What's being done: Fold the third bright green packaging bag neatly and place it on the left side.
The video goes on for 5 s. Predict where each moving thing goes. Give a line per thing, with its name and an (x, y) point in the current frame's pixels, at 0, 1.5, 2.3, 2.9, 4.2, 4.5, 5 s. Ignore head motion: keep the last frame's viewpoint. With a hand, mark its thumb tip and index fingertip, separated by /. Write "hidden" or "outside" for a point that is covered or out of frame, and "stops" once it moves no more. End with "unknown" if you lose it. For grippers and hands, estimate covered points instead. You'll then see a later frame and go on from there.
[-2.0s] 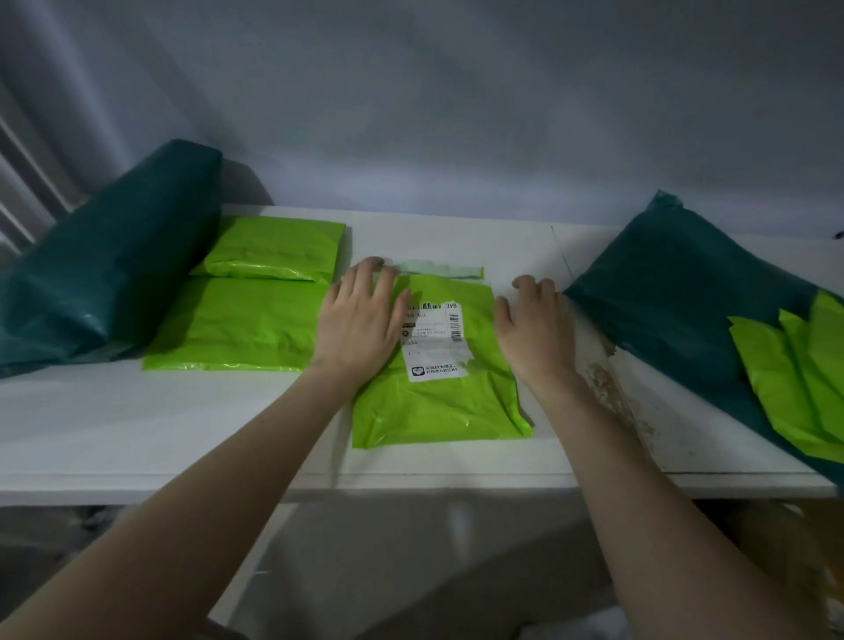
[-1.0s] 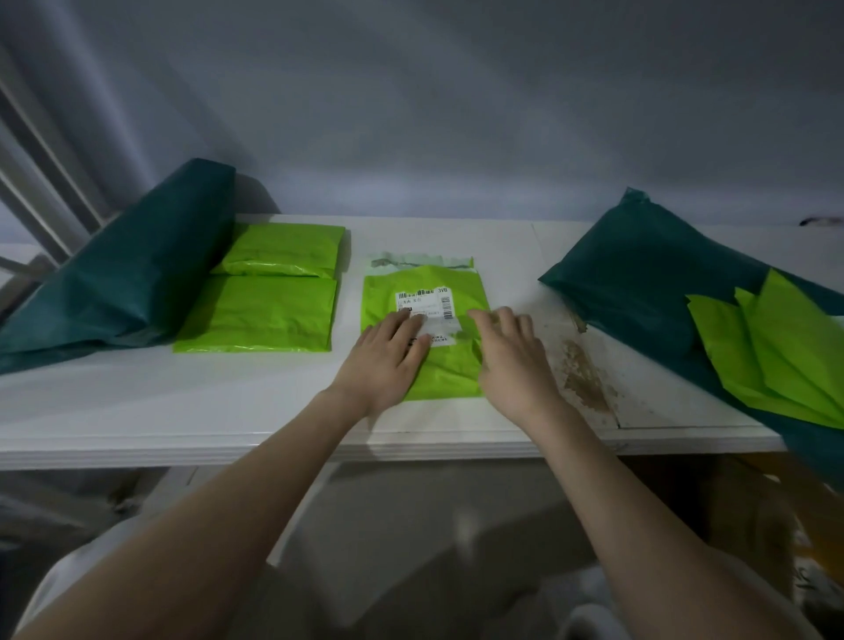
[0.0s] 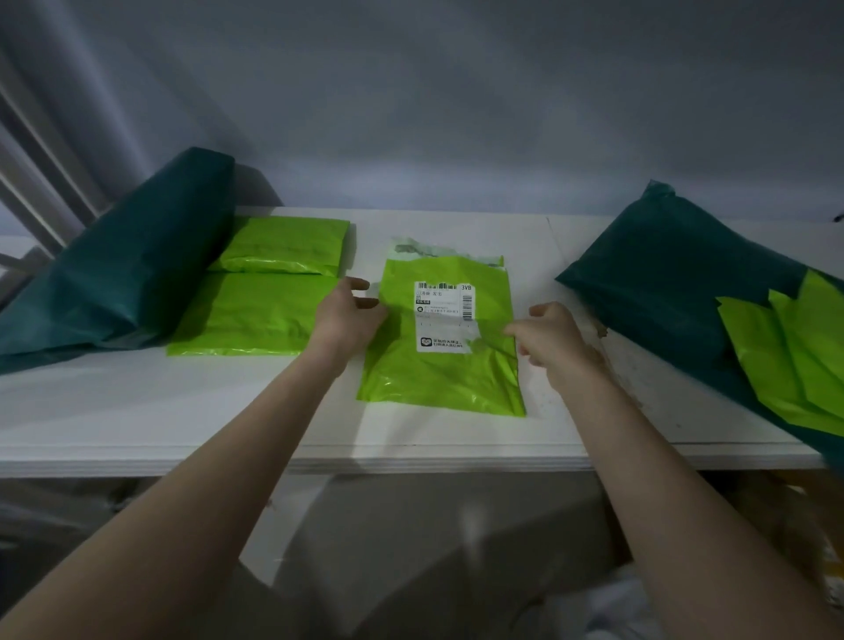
bright green mailer bag with white labels: (443, 330) (446, 314) (449, 319) (450, 353) stops
left hand: (385, 304)/(369, 285) (394, 299)/(385, 289) (388, 297)/(385, 289) (399, 314)/(402, 319) (394, 331)/(394, 296) (391, 340)/(402, 301) (385, 314)/(386, 282)
right hand: (500, 329)/(524, 310) (495, 310)/(496, 292) (501, 304)/(497, 289) (488, 312)/(489, 322) (481, 348)/(483, 314) (481, 347)/(491, 304) (508, 301)/(525, 291)

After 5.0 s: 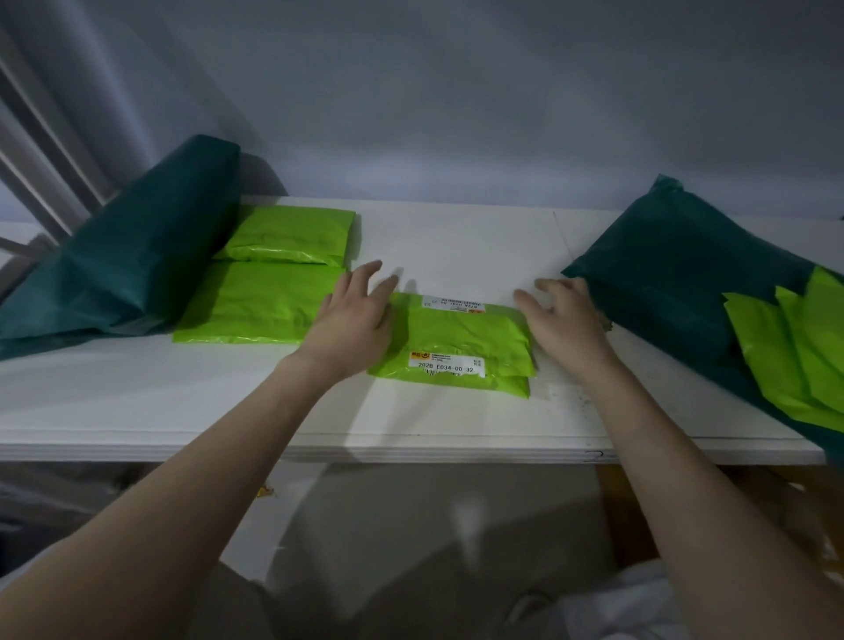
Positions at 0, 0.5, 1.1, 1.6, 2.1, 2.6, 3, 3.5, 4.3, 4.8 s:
bright green mailer bag with white labels: (452, 343) (450, 339) (448, 332) (443, 331) (454, 326) stops
left hand: (391, 305)/(393, 273) (444, 336)/(438, 308) (440, 324)/(426, 290) (427, 311)/(415, 285) (372, 376)/(387, 350) (387, 385)/(379, 368) (389, 377)/(376, 362) (455, 373)/(453, 349) (480, 361)/(459, 350) (402, 319)/(379, 303)
right hand: (514, 294)/(531, 284) (446, 333)/(454, 304) (447, 325)/(452, 289) (452, 318)/(466, 280) (401, 371)/(409, 362) (404, 379)/(412, 362) (437, 368)/(446, 361) (457, 381)/(462, 366) (507, 365)/(514, 358) (505, 334)/(524, 320)

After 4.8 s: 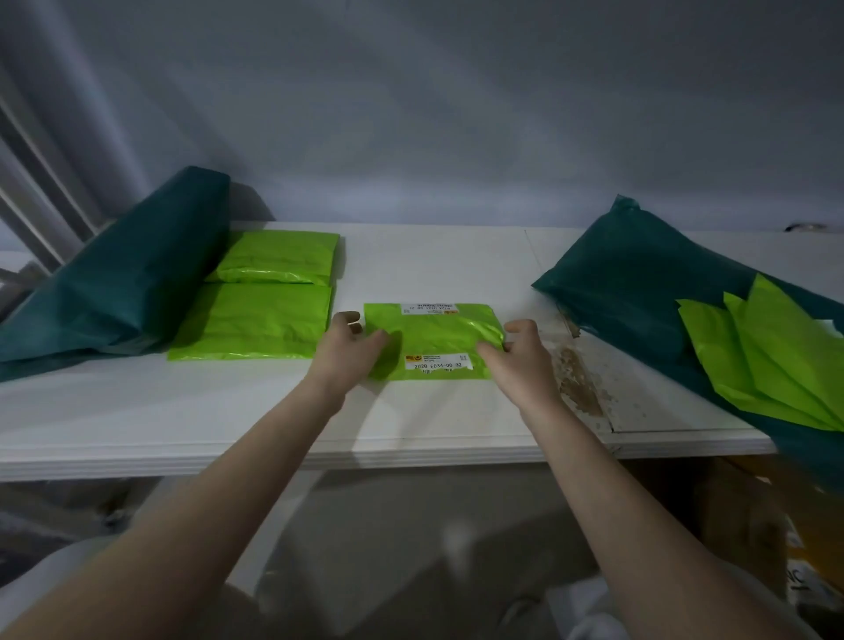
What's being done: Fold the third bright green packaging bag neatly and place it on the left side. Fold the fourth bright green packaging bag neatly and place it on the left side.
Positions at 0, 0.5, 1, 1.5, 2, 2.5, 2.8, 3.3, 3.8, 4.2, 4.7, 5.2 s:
bright green mailer bag with white labels: (434, 340) (438, 322) (395, 293) (316, 277) (299, 317) (297, 323) (298, 322) (252, 320) stops
plain bright green mailer bag: (798, 347) (798, 347) (798, 347) (798, 347) (798, 347) (798, 347) (798, 347) (798, 347) (798, 347) (798, 347) outside outside
left hand: (385, 331)/(363, 317) (414, 315)/(412, 300) (342, 282)/(313, 259) (231, 257)/(199, 212) (263, 300)/(249, 263) (267, 315)/(249, 283) (274, 311)/(259, 267) (373, 265)/(365, 224) (627, 262)/(620, 228) (762, 313)/(727, 288) (790, 329)/(786, 331) (644, 223)/(642, 233)
right hand: (481, 342)/(497, 329) (462, 331)/(488, 311) (436, 273)/(462, 272) (330, 275)/(337, 267) (296, 303)/(298, 296) (297, 321)/(305, 287) (301, 320)/(308, 281) (450, 280)/(459, 246) (749, 255)/(754, 220) (808, 367)/(840, 328) (800, 370)/(803, 332) (787, 294)/(727, 279)

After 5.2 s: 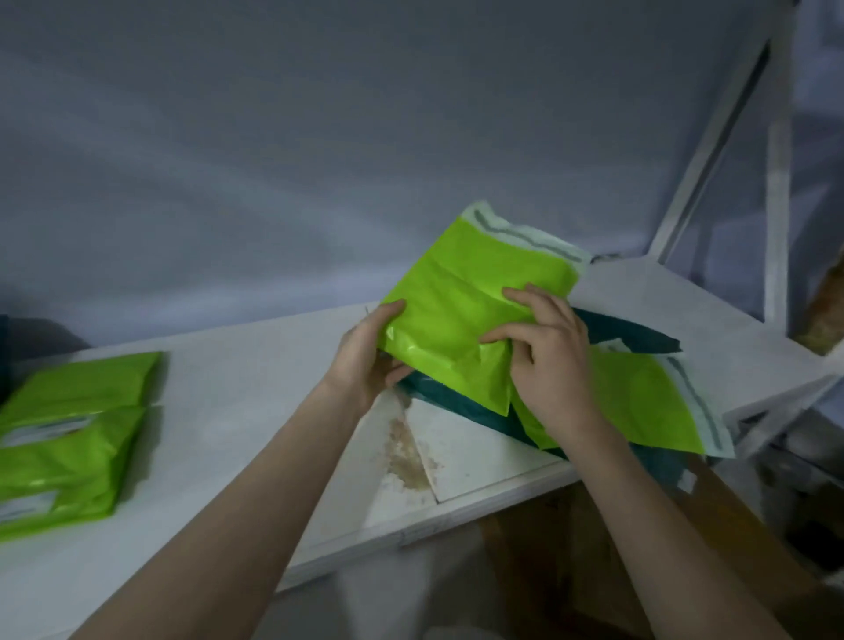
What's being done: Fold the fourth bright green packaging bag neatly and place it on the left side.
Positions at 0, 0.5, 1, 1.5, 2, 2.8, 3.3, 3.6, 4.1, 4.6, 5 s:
plain bright green mailer bag: (477, 306) (194, 311) (175, 400) (218, 431) (222, 455) (221, 456) (237, 454) (242, 452) (245, 458) (241, 450) (251, 425)
left hand: (408, 304)/(412, 311) (183, 380)/(200, 343) (170, 391)/(180, 397) (189, 400)/(196, 416) (225, 440)/(233, 425) (241, 459)/(228, 426) (245, 420)/(243, 390) (253, 429)/(231, 393) (209, 431)/(192, 402) (189, 406)/(186, 417) (195, 414)/(210, 419)
right hand: (522, 347)/(478, 343) (291, 335)/(295, 340) (266, 396)/(261, 386) (273, 415)/(281, 409) (257, 439)/(273, 417) (234, 476)/(250, 417) (256, 421)/(262, 385) (261, 427)/(286, 383) (309, 423)/(324, 382) (312, 402)/(323, 404) (318, 377)/(314, 380)

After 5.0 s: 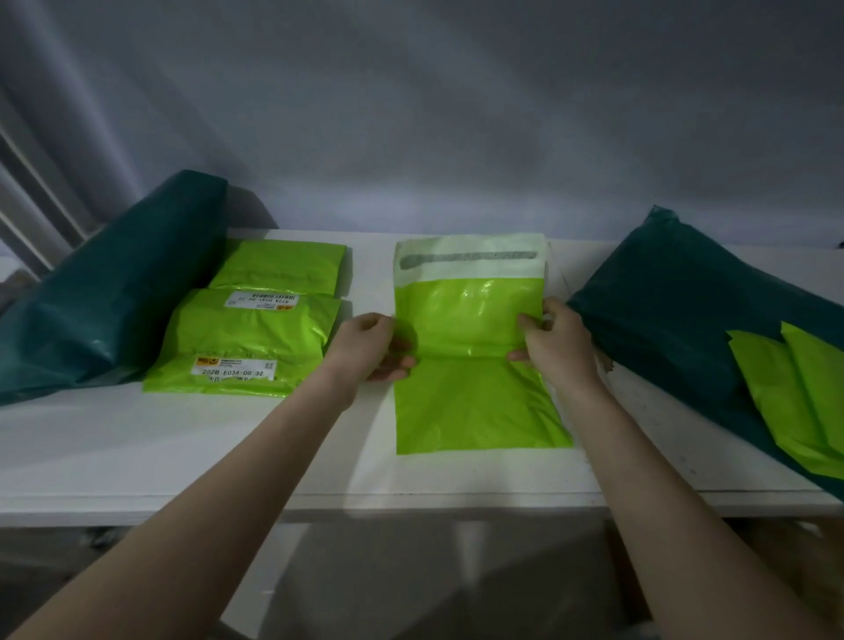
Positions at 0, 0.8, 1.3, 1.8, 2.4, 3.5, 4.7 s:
plain bright green mailer bag: (471, 350) (478, 376) (479, 378) (479, 379) (484, 374) (477, 361) (477, 347)
left hand: (393, 320)/(406, 329) (421, 345)/(411, 327) (427, 352)/(423, 325) (422, 356)/(415, 328) (427, 351)/(416, 323) (410, 369)/(408, 343) (421, 413)/(410, 389)
right hand: (520, 312)/(515, 314) (509, 329)/(545, 323) (511, 358)/(524, 333) (518, 360)/(517, 328) (533, 355)/(532, 314) (447, 362)/(442, 341) (446, 414)/(449, 395)

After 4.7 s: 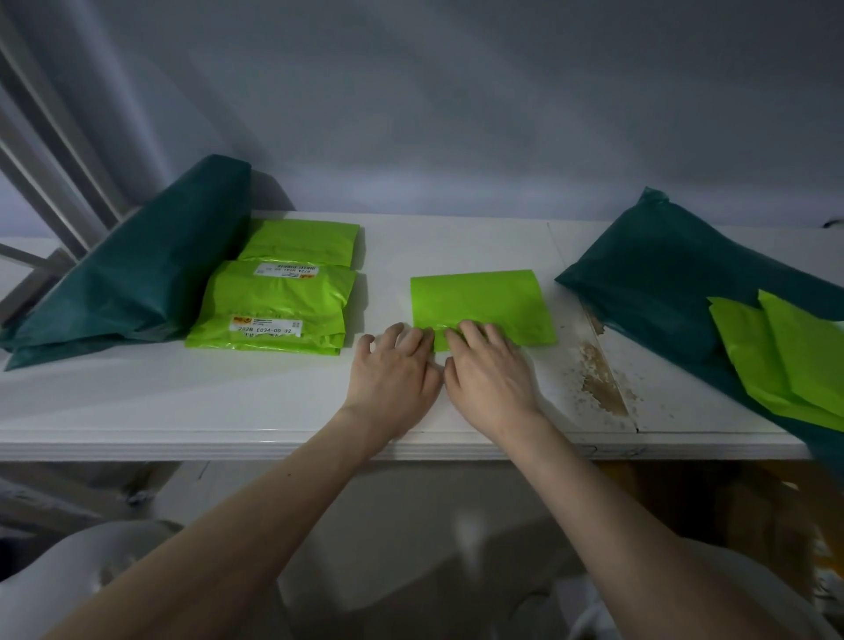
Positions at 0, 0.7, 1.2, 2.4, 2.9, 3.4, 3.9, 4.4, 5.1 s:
plain bright green mailer bag: (480, 309) (468, 306) (467, 306) (473, 315) (461, 301) (398, 237) (309, 220) (311, 240) (280, 236)
left hand: (431, 365)/(420, 349) (459, 356)/(457, 326) (463, 356)/(458, 326) (458, 341)/(445, 324) (422, 292)/(404, 267) (341, 239)/(332, 213) (237, 221)/(235, 201) (283, 239)/(276, 225) (401, 154)/(386, 116)
right hand: (453, 367)/(456, 353) (465, 359)/(469, 326) (480, 349)/(481, 325) (518, 319)/(540, 304) (498, 313)/(530, 272) (436, 278)/(462, 241) (332, 237)/(352, 211) (327, 246)/(339, 227) (488, 168)/(498, 144)

